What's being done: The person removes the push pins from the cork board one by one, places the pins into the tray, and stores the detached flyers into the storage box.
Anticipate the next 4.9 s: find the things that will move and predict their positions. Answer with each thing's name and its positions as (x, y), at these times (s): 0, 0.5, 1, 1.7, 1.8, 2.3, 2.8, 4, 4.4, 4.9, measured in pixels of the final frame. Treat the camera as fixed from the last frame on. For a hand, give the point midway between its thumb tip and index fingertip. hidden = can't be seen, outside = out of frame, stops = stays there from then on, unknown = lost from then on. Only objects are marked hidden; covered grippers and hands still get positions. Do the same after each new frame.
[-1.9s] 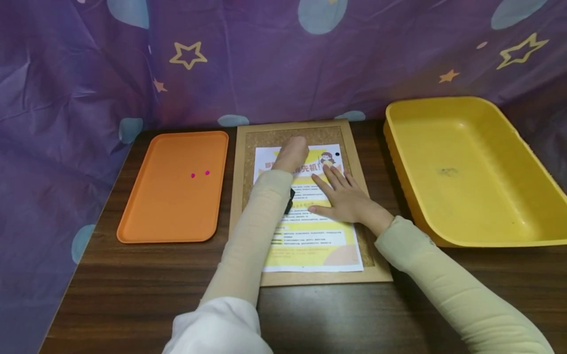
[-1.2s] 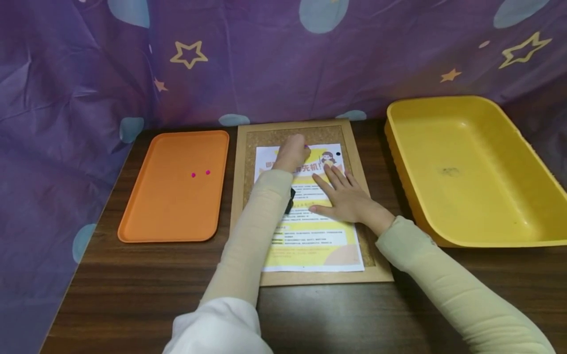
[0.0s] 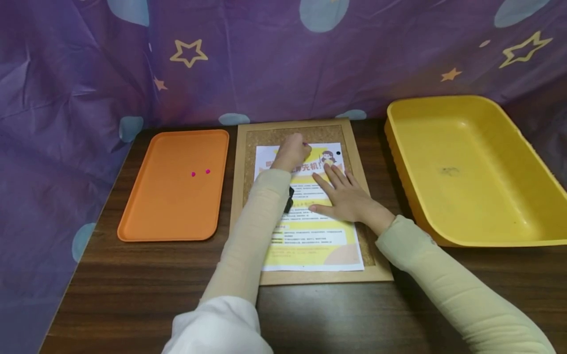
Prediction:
purple push pin: (307, 146) (304, 143) (306, 143) (277, 144) (268, 145) (223, 155) (195, 159) (186, 171) stops
left hand: (312, 151) (315, 149) (316, 147) (287, 147) (278, 148) (236, 156) (209, 160) (199, 172) (199, 172) (203, 159)

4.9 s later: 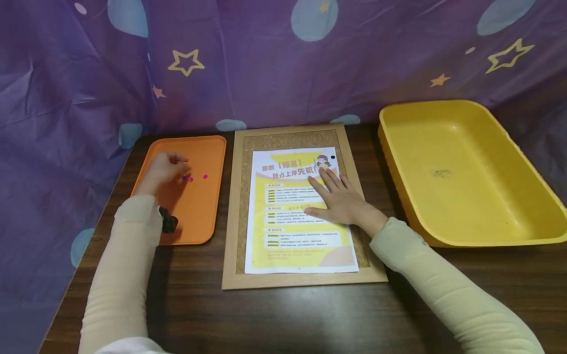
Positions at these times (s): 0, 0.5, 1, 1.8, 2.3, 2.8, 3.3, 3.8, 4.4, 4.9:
left hand: (200, 164) (230, 151) (275, 146) (316, 152) (329, 155) (333, 156) (337, 156) stops
right hand: (315, 192) (318, 188) (350, 168) (363, 179) (362, 183) stops

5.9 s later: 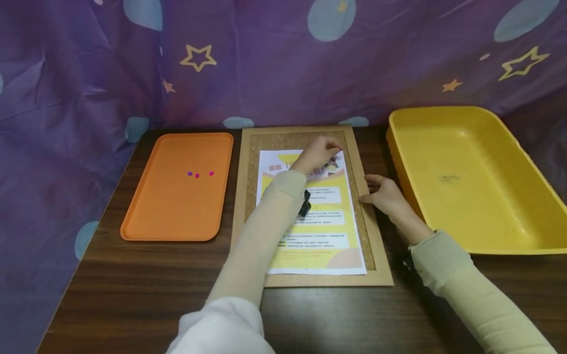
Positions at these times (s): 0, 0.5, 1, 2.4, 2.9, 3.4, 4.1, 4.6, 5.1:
black push pin: (340, 149) (316, 148) (242, 149) (186, 172) (186, 176) stops
left hand: (348, 150) (325, 149) (256, 150) (197, 170) (196, 177) (197, 177) (205, 161) (237, 166) (260, 180)

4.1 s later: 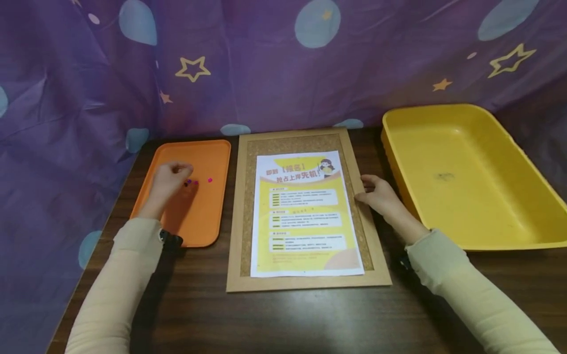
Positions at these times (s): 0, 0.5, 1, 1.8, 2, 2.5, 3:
yellow and white flyer: (303, 210) (303, 210) (303, 210) (301, 211) (301, 210) (302, 210) (305, 197)
left hand: (203, 168) (234, 171) (257, 184) (262, 197) (264, 197) (267, 195) (267, 185)
right hand: (365, 184) (362, 180) (356, 191) (354, 196) (353, 197) (352, 197) (357, 192)

